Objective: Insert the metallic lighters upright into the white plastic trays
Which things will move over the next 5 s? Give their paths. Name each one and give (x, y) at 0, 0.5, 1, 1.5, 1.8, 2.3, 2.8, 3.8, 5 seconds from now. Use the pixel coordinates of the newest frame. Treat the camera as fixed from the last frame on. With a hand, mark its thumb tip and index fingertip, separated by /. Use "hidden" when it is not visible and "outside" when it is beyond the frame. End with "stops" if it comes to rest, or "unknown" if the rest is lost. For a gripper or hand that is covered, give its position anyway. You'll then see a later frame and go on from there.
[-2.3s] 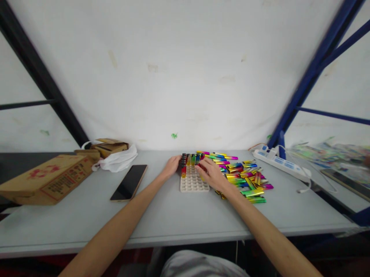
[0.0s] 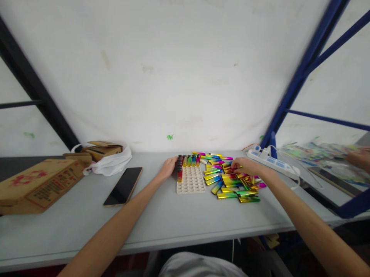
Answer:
red and gold lighter: (230, 168) (223, 161) (196, 165) (197, 168) (198, 169) (195, 172) (196, 172) (192, 176) (179, 180)
right hand: (235, 172)/(233, 171) (226, 162)/(226, 161) (195, 155)/(194, 162) (189, 164)/(195, 174) (191, 167)/(195, 176) (187, 168)/(193, 177) (187, 168)/(194, 177) (185, 172)/(190, 178) (221, 161)/(221, 164)

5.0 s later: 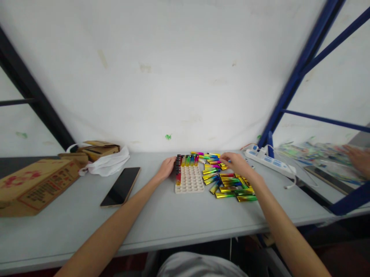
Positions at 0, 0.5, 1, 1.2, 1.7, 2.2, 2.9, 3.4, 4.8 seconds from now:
red and gold lighter: hidden (233, 170) (219, 153) (210, 151) (197, 164) (196, 169) (196, 171) (195, 167) (178, 182)
right hand: (219, 161)/(219, 163) (227, 173)/(228, 175) (222, 150)/(220, 148) (211, 143)/(208, 147) (190, 162)/(195, 173) (189, 167)/(194, 174) (188, 168)/(193, 176) (189, 165)/(192, 172) (202, 166)/(205, 171)

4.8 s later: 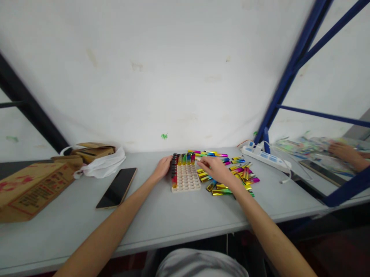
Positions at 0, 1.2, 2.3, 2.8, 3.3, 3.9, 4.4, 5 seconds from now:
magenta and gold lighter: (253, 180) (253, 180) (253, 181) (256, 172) (287, 209) (269, 199) (269, 196) (255, 178)
right hand: (198, 165)/(201, 169) (259, 183)/(253, 176) (257, 182)/(254, 179) (267, 172)/(261, 168) (272, 170)/(268, 169) (264, 166)/(263, 167) (269, 204)/(263, 189) (249, 175)/(256, 167)

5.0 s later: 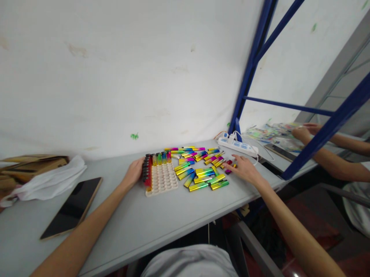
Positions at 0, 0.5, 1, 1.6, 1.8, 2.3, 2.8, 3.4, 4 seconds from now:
red and gold lighter: (226, 164) (222, 154) (172, 156) (170, 168) (171, 168) (171, 168) (171, 168) (172, 168) (154, 184)
right hand: (224, 166)/(231, 157) (218, 159)/(219, 149) (170, 160)/(170, 153) (160, 166)/(171, 173) (162, 168)/(171, 175) (165, 168)/(172, 175) (162, 166)/(172, 174) (165, 167)/(171, 174) (152, 184)/(160, 187)

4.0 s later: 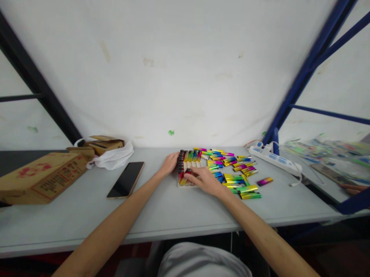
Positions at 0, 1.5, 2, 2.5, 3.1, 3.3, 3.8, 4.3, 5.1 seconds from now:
red and gold lighter: (186, 176) (180, 181) stops
gold lighter: hidden (205, 156) (207, 144) (204, 149) (201, 154) (200, 154) (197, 158) (197, 162) (191, 158)
right hand: (185, 175)/(191, 180) (205, 158)/(207, 158) (209, 141)/(208, 141) unknown

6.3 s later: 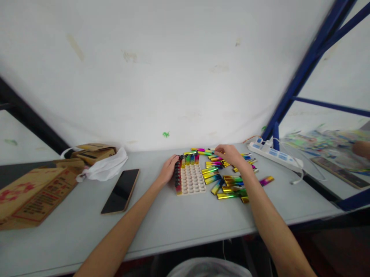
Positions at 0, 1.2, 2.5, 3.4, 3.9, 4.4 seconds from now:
gold lighter: (217, 154) (212, 141) (196, 156) (195, 158) (187, 164) (184, 166)
right hand: (216, 152)/(215, 152) (210, 141)/(209, 142) (193, 155)/(201, 164) (191, 158)/(197, 165) (186, 163)/(191, 167) (184, 166)/(187, 166)

